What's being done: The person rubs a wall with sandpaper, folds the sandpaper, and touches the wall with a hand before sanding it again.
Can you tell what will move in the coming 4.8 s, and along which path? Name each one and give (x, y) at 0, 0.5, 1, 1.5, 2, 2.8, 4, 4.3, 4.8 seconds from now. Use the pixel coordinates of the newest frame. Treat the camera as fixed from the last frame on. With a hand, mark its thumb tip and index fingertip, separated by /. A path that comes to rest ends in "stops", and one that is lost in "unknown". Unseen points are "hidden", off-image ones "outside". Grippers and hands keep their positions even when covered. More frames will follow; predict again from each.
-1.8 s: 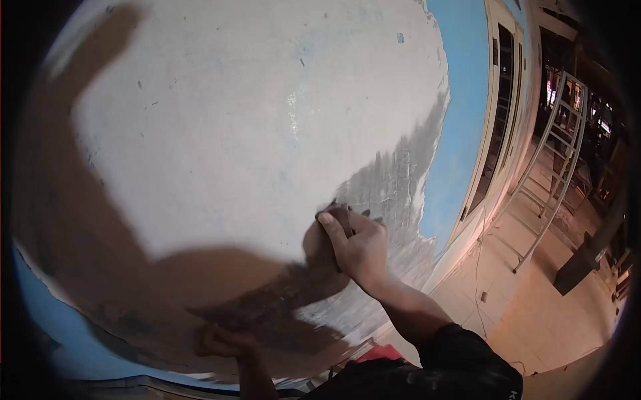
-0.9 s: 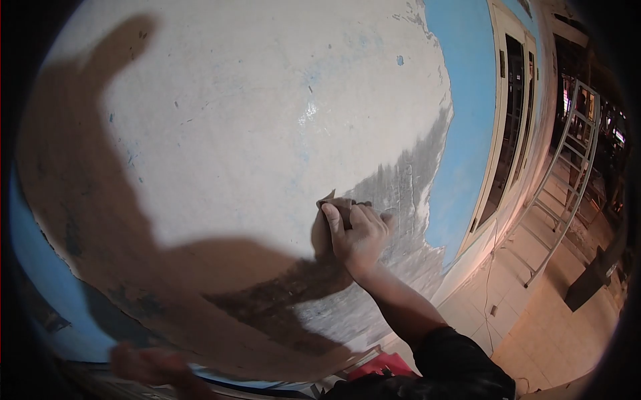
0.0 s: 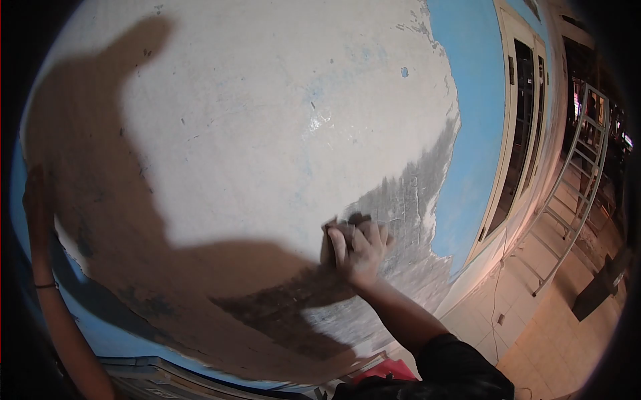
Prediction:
brown sandpaper sheet: (347, 233) (347, 236) (344, 223) (347, 229) (349, 247) (344, 242) (344, 241) (347, 242) (340, 235)
left hand: (40, 191)/(39, 170) (53, 173)/(36, 165) (50, 188)/(43, 173) (47, 188)/(37, 174) (48, 189)/(37, 177) (50, 189)/(40, 179) (49, 185)/(40, 172) stops
right hand: (331, 229)/(344, 232) (331, 235)/(339, 236) (328, 222)/(334, 222) (330, 225)/(340, 234) (331, 243)/(338, 245) (332, 240)/(337, 238) (332, 235)/(340, 246) (335, 236)/(344, 252) (330, 228)/(341, 245)

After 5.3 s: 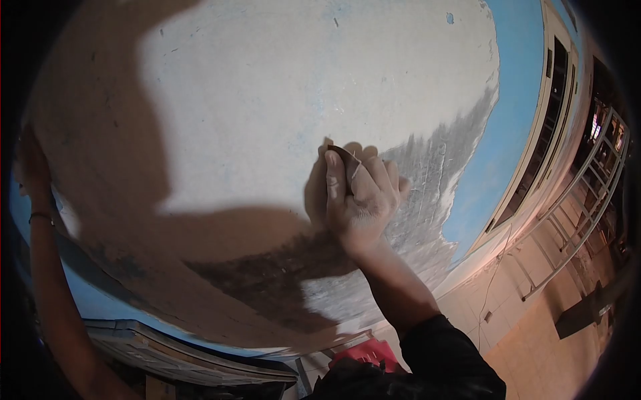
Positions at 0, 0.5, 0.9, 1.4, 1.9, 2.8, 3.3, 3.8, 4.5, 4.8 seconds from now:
brown sandpaper sheet: (348, 167) (356, 202) (356, 201) (348, 225) (343, 195) (345, 161) (346, 214) (353, 280) (355, 289) (352, 293)
right hand: (331, 158)/(342, 186) (344, 191)/(347, 193) (343, 192)/(347, 208) (340, 209)/(344, 212) (331, 182)/(337, 187) (337, 155)/(339, 165) (337, 207)/(344, 219) (359, 265)/(350, 260) (354, 295)/(354, 291) (355, 297)/(355, 291)

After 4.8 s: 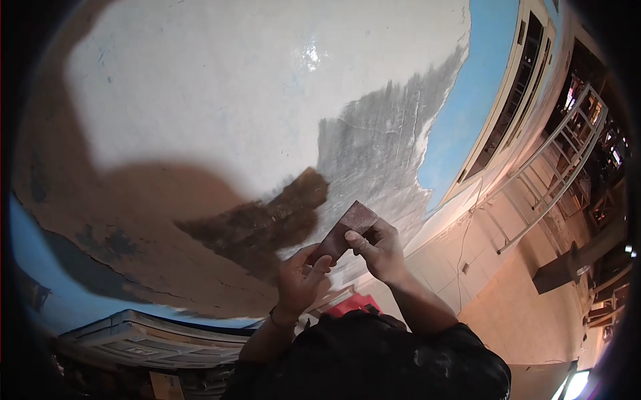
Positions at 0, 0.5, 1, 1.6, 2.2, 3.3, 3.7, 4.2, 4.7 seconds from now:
brown sandpaper sheet: (344, 231) (340, 255) (337, 245) (331, 236) (349, 233) (360, 237) (352, 235) (357, 237) (348, 233)
left hand: (328, 258)/(324, 245) (328, 268)/(333, 259) (339, 262)/(324, 242) (328, 256)/(310, 240) (349, 253)/(334, 229) (356, 250)/(360, 250) (347, 246)/(344, 243) (355, 256)/(355, 250) (339, 247)/(341, 241)
right hand: (348, 233)/(346, 230) (345, 251)/(341, 234) (353, 247)/(353, 232) (347, 232)/(351, 227) (353, 231)/(346, 224) (363, 216)/(353, 221) (354, 209)/(348, 214) (370, 191)/(358, 222) (372, 209)/(361, 211)

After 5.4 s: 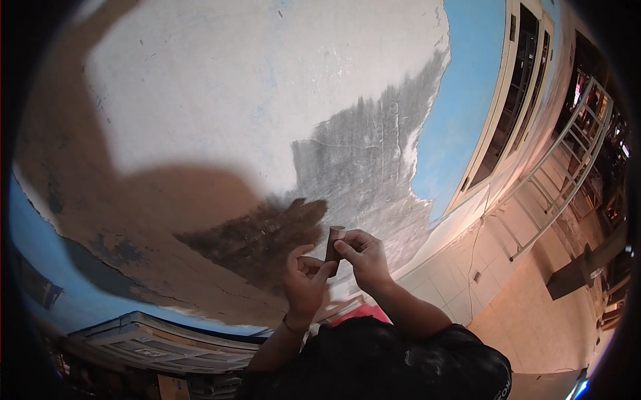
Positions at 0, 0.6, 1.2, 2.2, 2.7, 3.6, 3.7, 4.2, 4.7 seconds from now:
brown sandpaper sheet: (335, 248) (341, 252) (333, 235) (329, 251) (333, 254) (338, 245) (338, 246) (325, 241) (316, 204)
left hand: (330, 261)/(326, 255) (335, 265)/(331, 260) (329, 256)/(330, 249) (328, 269)/(324, 258) (326, 270)/(322, 262) (327, 260)/(329, 252) (329, 263)/(330, 255) (322, 255)/(324, 254) (263, 254)/(258, 241)
right hand: (337, 243)/(336, 239) (354, 219)/(350, 235) (347, 218)/(340, 232) (335, 234)/(330, 232) (348, 228)/(338, 239) (354, 223)/(341, 232) (353, 226)/(344, 232) (338, 217)/(333, 227) (327, 175)/(329, 189)

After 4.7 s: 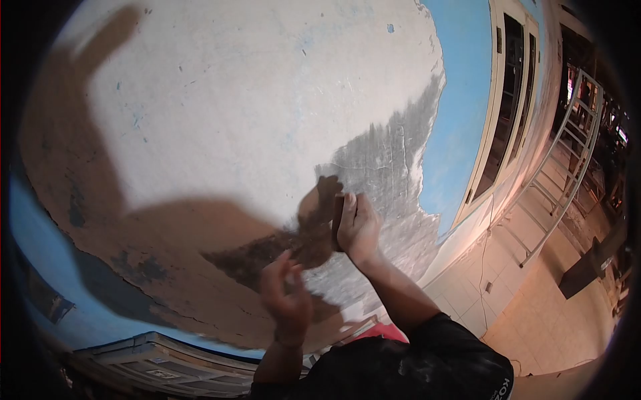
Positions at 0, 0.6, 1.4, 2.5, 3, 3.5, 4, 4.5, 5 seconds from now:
brown sandpaper sheet: (338, 220) (315, 173) (319, 188) (319, 182) (319, 187) (317, 167) (320, 187) (317, 188) (317, 162)
left hand: (293, 266)/(288, 255) (172, 314)/(163, 305) (180, 297)/(174, 290) (183, 297)/(178, 292) stops
right hand: (347, 193)/(349, 206) (320, 153)/(326, 169) (326, 166)/(332, 183) (324, 167)/(331, 186) (325, 173)/(330, 188) (324, 153)/(329, 173) (327, 170)/(330, 187) (322, 173)/(330, 191) (326, 145)/(329, 164)

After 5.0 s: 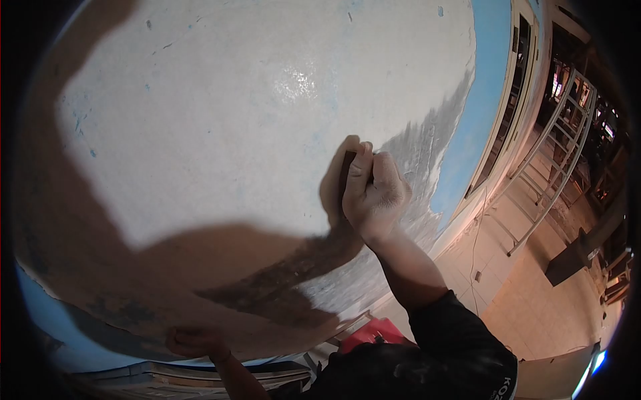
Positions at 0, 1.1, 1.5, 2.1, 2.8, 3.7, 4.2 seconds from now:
brown sandpaper sheet: (348, 171) (343, 191) (345, 183) (340, 208) (340, 207) (339, 195) (347, 167)
left hand: (179, 333)/(172, 327) (178, 333)/(172, 328) (178, 330)/(172, 328) (188, 316)/(170, 326) (178, 336)/(172, 329) stops
right hand: (360, 149)/(364, 174) (351, 169)/(360, 196) (352, 165)/(362, 189) (345, 190)/(357, 213) (345, 195)/(358, 215) (350, 182)/(358, 206) (357, 153)/(366, 181)

